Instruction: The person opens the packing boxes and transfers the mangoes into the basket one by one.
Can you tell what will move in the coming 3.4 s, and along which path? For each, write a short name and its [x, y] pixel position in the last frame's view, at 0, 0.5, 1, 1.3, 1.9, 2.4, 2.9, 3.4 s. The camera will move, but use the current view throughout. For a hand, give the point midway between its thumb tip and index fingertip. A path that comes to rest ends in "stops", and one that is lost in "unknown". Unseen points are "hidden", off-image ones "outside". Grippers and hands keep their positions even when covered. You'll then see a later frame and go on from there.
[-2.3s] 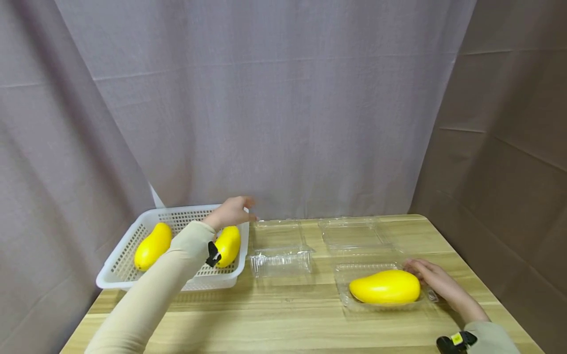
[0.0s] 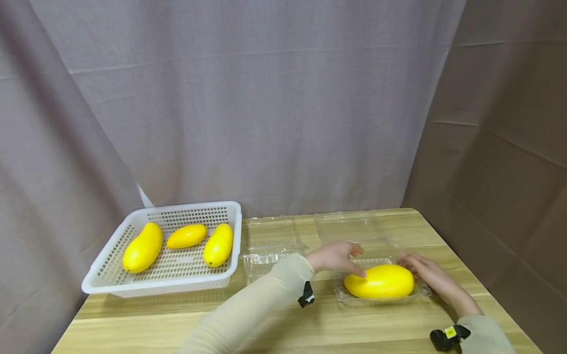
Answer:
large yellow mango: [380, 281] [381, 280] [386, 278] [386, 278] [384, 276] [382, 255] [341, 233] [275, 220]
left hand: [374, 264] [380, 275] [389, 279] [389, 278] [384, 272] [380, 252] [340, 231] [282, 219]

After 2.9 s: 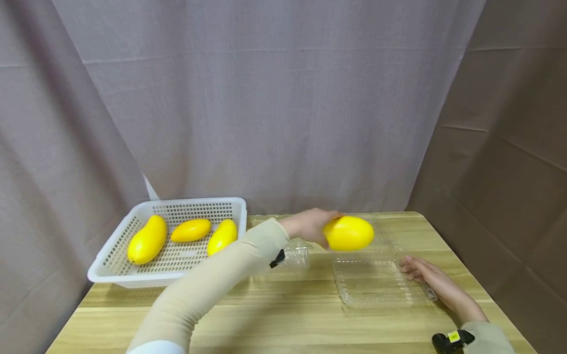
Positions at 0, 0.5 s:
large yellow mango: [346, 234] [280, 218]
left hand: [345, 231] [288, 217]

